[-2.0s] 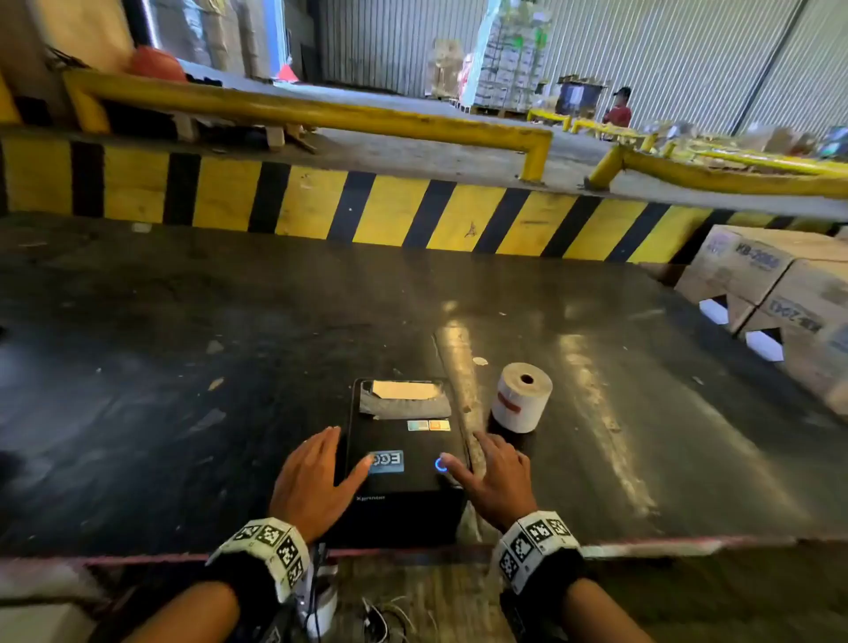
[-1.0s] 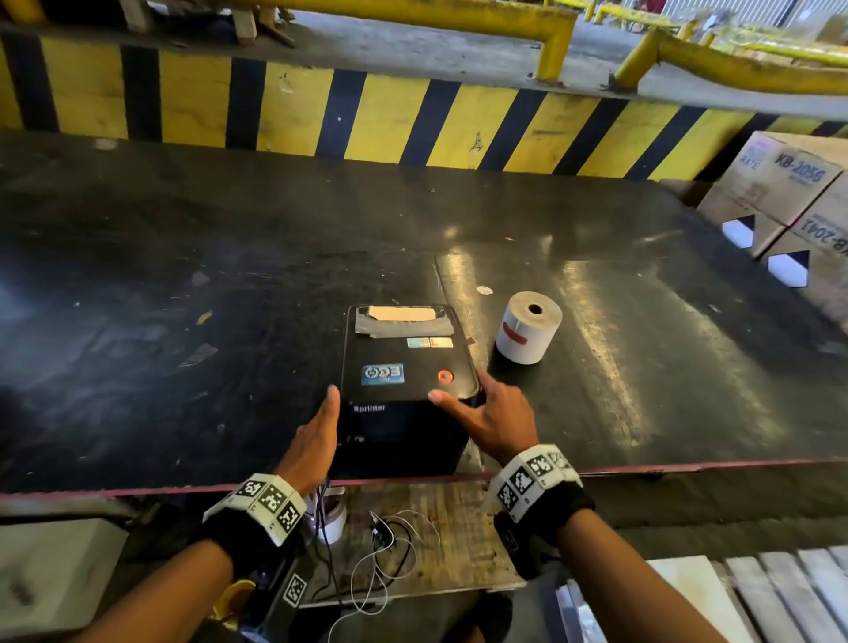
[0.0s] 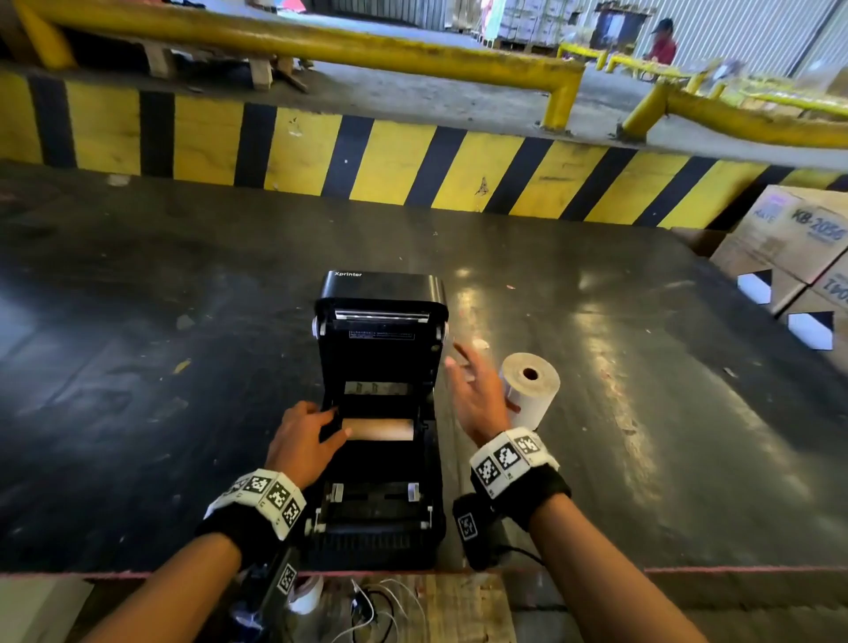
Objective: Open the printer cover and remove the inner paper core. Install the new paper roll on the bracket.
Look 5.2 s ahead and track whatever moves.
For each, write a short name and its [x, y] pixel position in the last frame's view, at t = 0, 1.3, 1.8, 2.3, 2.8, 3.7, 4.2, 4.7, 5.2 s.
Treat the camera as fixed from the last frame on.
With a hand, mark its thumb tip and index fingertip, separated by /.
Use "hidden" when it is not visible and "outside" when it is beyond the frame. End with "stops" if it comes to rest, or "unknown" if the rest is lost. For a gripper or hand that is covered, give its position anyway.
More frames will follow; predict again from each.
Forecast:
white paper roll: [529, 388] [529, 388] [529, 388] [529, 388] [529, 388] [549, 381] [570, 396] [567, 404] [558, 411]
brown cardboard core: [378, 430] [631, 453] [588, 457] [543, 457] [560, 474] stops
black roll spindle with flange: [417, 430] [656, 447] [609, 442] [583, 485] [588, 492] stops
black plastic end flange: [341, 427] [541, 455] stops
red tape strip: [509, 402] [509, 402] [509, 402] [509, 402] [509, 402] [547, 371] [587, 399] [595, 408] [640, 435]
left hand: [346, 432]/[332, 415] [531, 466]/[527, 447] [585, 473]/[582, 467] [523, 469]/[515, 457] [525, 449]/[512, 427] [528, 352]/[530, 372] [578, 374]/[565, 382] [582, 378]/[561, 388] [589, 376]/[525, 401]
right hand: [444, 361]/[450, 345] [656, 444]/[651, 433] [600, 442]/[591, 429] [593, 464]/[587, 458] [586, 442]/[588, 432] [585, 387]/[575, 374] [614, 389]/[608, 362] [593, 394]/[589, 393] [641, 424]/[633, 424]

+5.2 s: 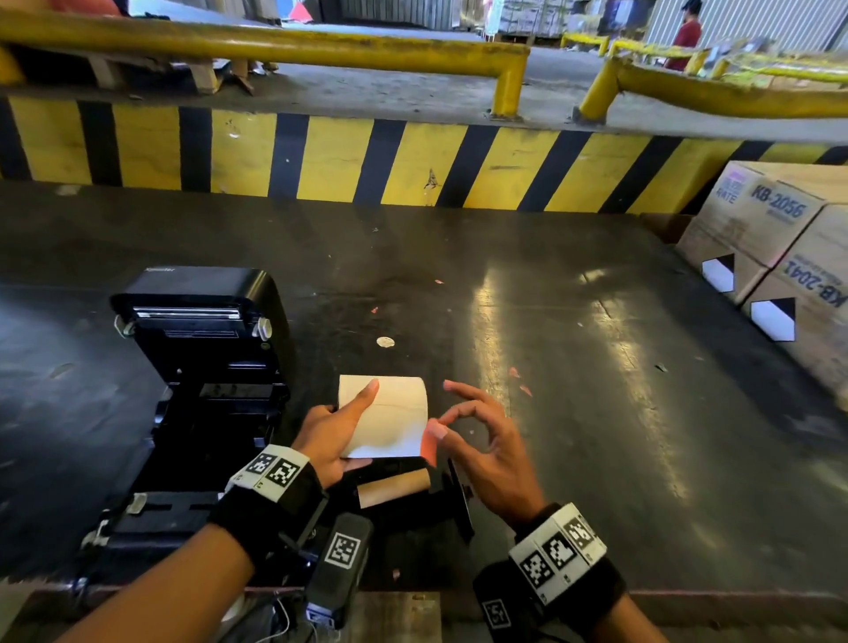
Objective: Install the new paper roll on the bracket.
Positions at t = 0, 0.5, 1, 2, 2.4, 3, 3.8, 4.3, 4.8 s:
white paper roll: [383, 416] [390, 455] [366, 461] [338, 399] [366, 392] [416, 377] [482, 413] [464, 419] [412, 377]
black roll spindle with flange: [431, 508] [431, 508] [426, 511] [435, 385] [418, 385] [460, 362] [441, 396] [423, 407] [366, 366]
black plastic end flange: [392, 467] [392, 467] [392, 467] [392, 467] [392, 467] [392, 467] [402, 463] [394, 411] [351, 352]
red tape strip: [429, 444] [494, 520] [494, 522] stops
left hand: [385, 376]/[361, 405] [389, 420]/[368, 444] [362, 426]/[345, 448] [320, 375]/[316, 384] [350, 365]/[344, 373] [409, 348]/[386, 356] [381, 477]/[385, 451] [384, 437]/[379, 421] [351, 386]/[350, 353]
right hand: [437, 431]/[439, 430] [489, 521]/[497, 508] [457, 484]/[476, 493] [457, 379]/[469, 378] [420, 394]/[420, 365] [434, 359]/[446, 330] [510, 384]/[495, 387] [490, 389]/[474, 396] [437, 342]/[419, 355]

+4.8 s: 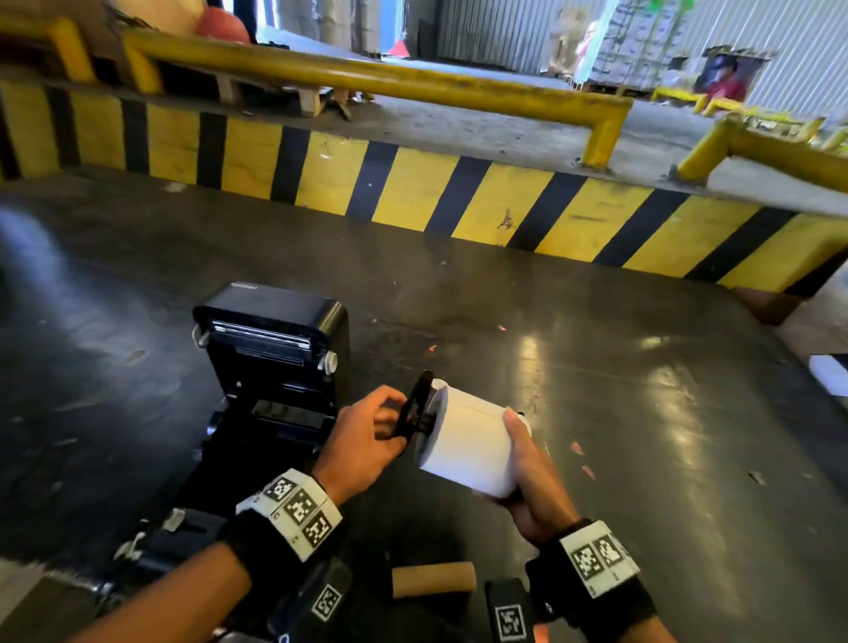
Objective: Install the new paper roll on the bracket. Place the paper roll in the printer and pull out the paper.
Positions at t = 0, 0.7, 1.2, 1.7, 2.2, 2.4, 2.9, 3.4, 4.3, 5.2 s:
white paper roll: [472, 441] [387, 438] [268, 439] [216, 436] [242, 454] [241, 454] [246, 459] [249, 460] [242, 463] [243, 467]
black roll spindle with flange: [427, 423] [446, 426] [328, 429] hidden hidden hidden hidden [298, 464] stops
black plastic end flange: [415, 407] [329, 414] [205, 426] [198, 429] [192, 431] [191, 431] [197, 432] [195, 442] hidden hidden
left hand: [407, 441]/[413, 405] [324, 458]/[339, 401] [233, 397]/[255, 418] [187, 426]/[208, 425] [208, 449]/[224, 427] [206, 452]/[222, 428] [218, 443]/[218, 452] [213, 470]/[219, 434] [196, 495]/[173, 490] [190, 499]/[183, 481]
right hand: [507, 411]/[484, 419] [424, 405]/[406, 414] [300, 414]/[295, 409] [203, 434]/[277, 392] [235, 465]/[310, 424] [236, 466]/[308, 422] [249, 473]/[312, 430] [295, 451]/[307, 473] [257, 506]/[265, 507] [258, 518]/[247, 531]

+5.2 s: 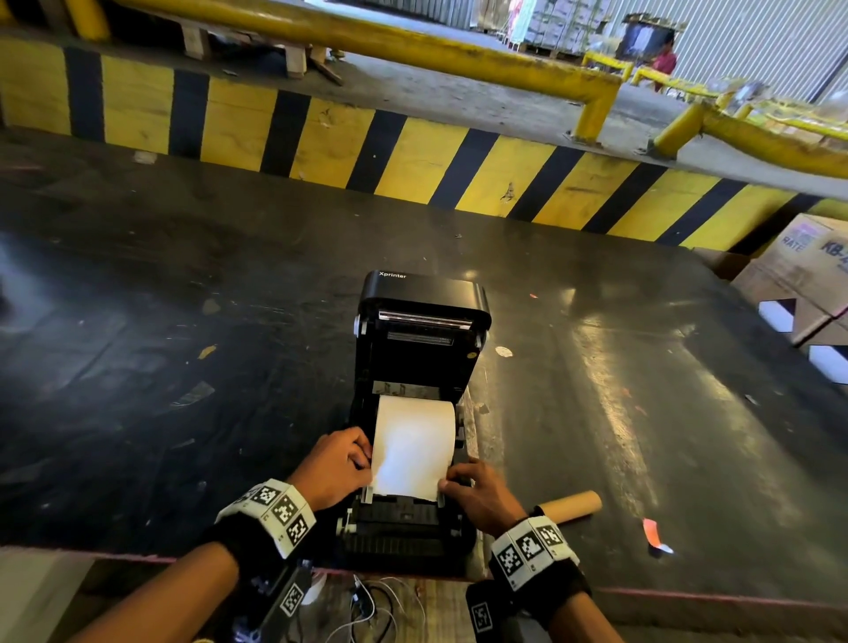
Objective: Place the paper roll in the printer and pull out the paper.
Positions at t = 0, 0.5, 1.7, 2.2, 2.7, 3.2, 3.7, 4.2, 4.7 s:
left hand: [373, 475]/[370, 460] [378, 472]/[369, 455] [373, 479]/[365, 455] [372, 480]/[368, 452] [396, 507]/[394, 490] [391, 521]/[398, 506] [379, 514]/[402, 501] [382, 517]/[397, 502] [350, 561]/[375, 547]
right hand: [433, 481]/[439, 492] [437, 477]/[444, 497] [431, 476]/[430, 480] [435, 480]/[433, 476] [413, 524]/[415, 516] [428, 532]/[431, 531] [436, 527]/[426, 522] [427, 529]/[419, 519] [439, 540]/[422, 536]

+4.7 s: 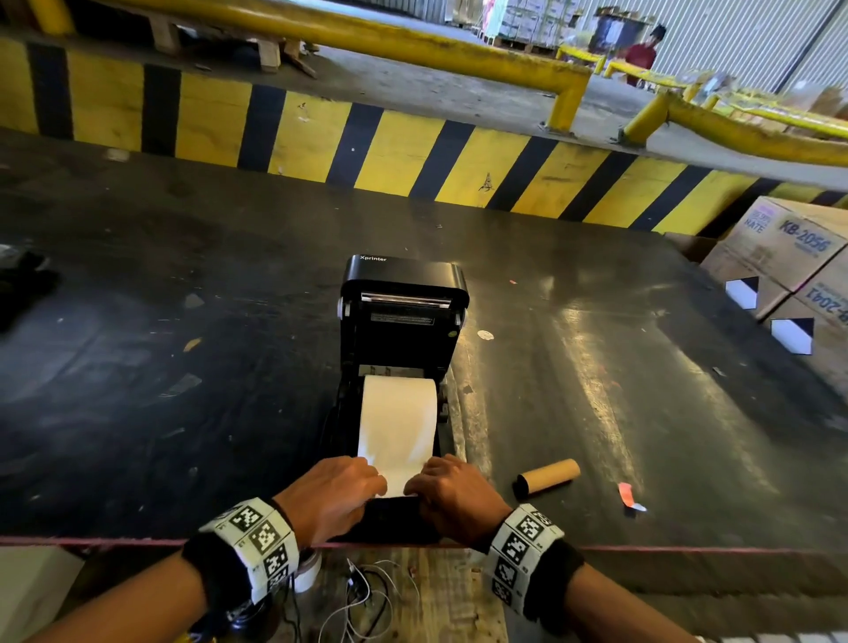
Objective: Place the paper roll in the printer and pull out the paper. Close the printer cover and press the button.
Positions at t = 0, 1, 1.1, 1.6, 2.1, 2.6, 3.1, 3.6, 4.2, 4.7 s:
black label printer cover: [403, 310] [403, 310] [403, 310] [403, 310] [400, 312] [400, 336] [399, 426] stops
left hand: [342, 530]/[366, 515] [364, 584]/[378, 583] [366, 587]/[380, 581] [369, 410]/[365, 381] [363, 267]/[359, 250] [365, 331]/[359, 298] [363, 494]/[352, 454] [342, 556]/[344, 468] [335, 545]/[332, 461] [338, 537]/[329, 461]
right hand: [426, 505]/[410, 504] [424, 583]/[410, 587] [422, 587]/[409, 588] [439, 405]/[433, 393] [451, 285]/[448, 272] [454, 334]/[463, 304] [441, 502]/[452, 448] [443, 553]/[462, 454] [444, 556]/[453, 465] [447, 529]/[461, 458]

